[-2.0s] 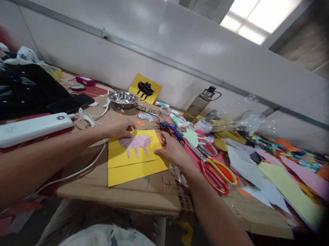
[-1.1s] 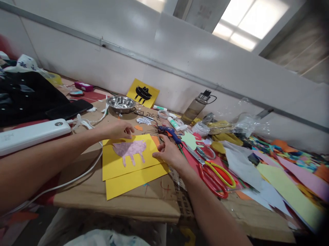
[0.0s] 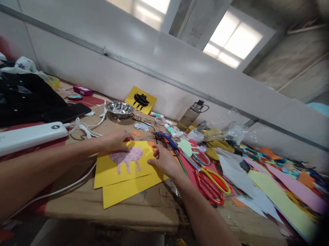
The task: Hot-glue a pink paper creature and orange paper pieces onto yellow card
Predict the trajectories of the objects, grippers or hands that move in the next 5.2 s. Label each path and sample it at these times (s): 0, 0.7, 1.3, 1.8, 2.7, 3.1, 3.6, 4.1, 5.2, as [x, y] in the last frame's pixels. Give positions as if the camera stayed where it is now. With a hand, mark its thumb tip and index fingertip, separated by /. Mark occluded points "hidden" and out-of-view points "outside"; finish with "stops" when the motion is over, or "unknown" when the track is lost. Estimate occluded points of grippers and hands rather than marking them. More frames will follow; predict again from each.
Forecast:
yellow card with pink paper creature: [125, 163] [125, 164] [129, 157] [134, 151] [135, 165] [135, 168] [132, 167] [132, 173] [137, 168]
small orange paper piece: [136, 134] [136, 134] hidden hidden hidden hidden hidden [135, 159] [132, 157]
left hand: [129, 150]/[134, 143] [130, 143]/[131, 138] [132, 138]/[129, 139] [134, 131]/[132, 134] [132, 152]/[128, 152] [127, 151]/[123, 148] [131, 157]/[130, 162] [123, 156]/[130, 162] [131, 159]/[133, 162]
right hand: [148, 162]/[151, 148] [148, 161]/[150, 146] [150, 151]/[152, 146] [160, 139]/[159, 139] [144, 150]/[142, 149] [141, 156]/[139, 151] [124, 173]/[125, 176] [136, 155]/[137, 158] [141, 148]/[134, 137]

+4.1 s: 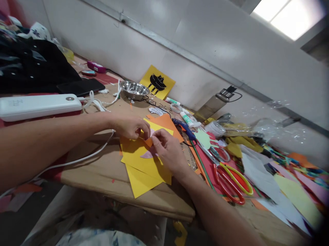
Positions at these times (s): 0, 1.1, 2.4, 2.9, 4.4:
small orange paper piece: [148, 141] [145, 140] [147, 136] [147, 128] [146, 122]
blue hot glue gun: [184, 128] [184, 128] [184, 124] [190, 124] [178, 133]
left hand: [136, 136]/[143, 144] [144, 141]/[145, 144] [148, 142]/[148, 143] [147, 132]/[147, 134] [148, 123]/[141, 126]
right hand: [151, 137]/[151, 140] [156, 131]/[148, 118] [183, 127]/[184, 122] [187, 131]/[189, 130] [178, 142]/[176, 138]

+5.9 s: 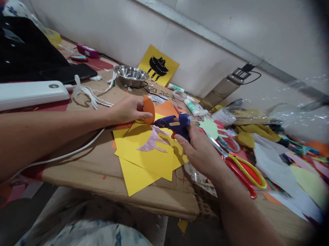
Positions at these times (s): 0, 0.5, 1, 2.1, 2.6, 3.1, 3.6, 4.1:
right hand: [175, 133]/[174, 124] [167, 134]/[168, 127] [172, 135]/[173, 127] [172, 136]/[171, 124] [171, 135]/[171, 125] [171, 134]/[169, 123] [175, 135]/[174, 125] [176, 136]/[176, 126]

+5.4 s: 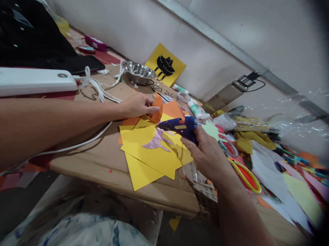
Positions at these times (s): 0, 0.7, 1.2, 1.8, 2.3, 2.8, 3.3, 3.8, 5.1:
right hand: [183, 137]/[182, 129] [181, 136]/[179, 127] [175, 135]/[173, 125] [175, 136]/[173, 126] [179, 137]/[176, 125] [180, 138]/[176, 128] [184, 138]/[180, 129] [184, 138]/[180, 129] [180, 137]/[177, 126]

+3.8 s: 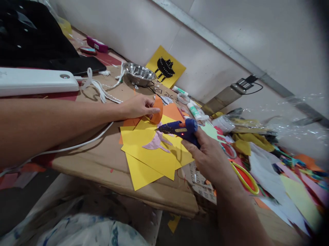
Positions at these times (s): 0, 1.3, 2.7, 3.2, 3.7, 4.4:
small orange paper piece: [158, 110] [157, 111] [156, 114] [155, 113] [155, 114] [152, 121]
blue hot glue gun: [180, 128] [178, 126] [182, 132] [182, 130] [191, 128] [208, 121]
left hand: [159, 112]/[156, 116] [159, 113]/[156, 116] [157, 119]/[155, 121] [157, 121]/[156, 121] [157, 121]/[156, 122] [154, 128]/[156, 130]
right hand: [183, 139]/[180, 130] [180, 137]/[177, 127] [182, 142]/[178, 132] [183, 141]/[181, 137] [193, 137]/[187, 138] [213, 130]/[198, 129]

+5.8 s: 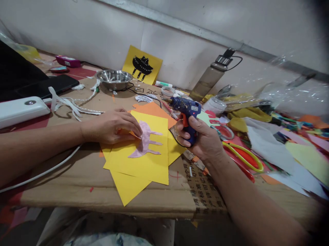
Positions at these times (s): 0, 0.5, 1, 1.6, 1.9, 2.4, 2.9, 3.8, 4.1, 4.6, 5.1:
yellow card with pink paper creature: [140, 148] [140, 148] [140, 148] [140, 148] [140, 148] [140, 148] [137, 149] [134, 149] stops
small orange paper piece: [134, 135] [135, 135] [133, 134] [132, 135] [132, 137] [130, 139] [130, 140] [130, 129] stops
blue hot glue gun: [186, 109] [187, 109] [188, 108] [190, 107] [190, 107] [184, 112] [178, 120] [169, 127] [166, 132] [162, 132] [161, 133]
left hand: [136, 139]/[140, 139] [136, 140]/[140, 143] [135, 138]/[138, 140] [134, 140]/[136, 141] [134, 141]/[137, 143] [132, 143]/[136, 146] [130, 145]/[137, 146] [130, 131]/[132, 129] [131, 128]/[133, 129] stops
right hand: [190, 118]/[181, 118] [189, 117]/[181, 119] [190, 117]/[182, 118] [191, 117]/[183, 117] [191, 116]/[183, 117] [183, 122]/[181, 123] [176, 129]/[175, 129] [166, 139]/[168, 135] [163, 143]/[164, 134] [159, 143]/[164, 135] [160, 144]/[163, 136]

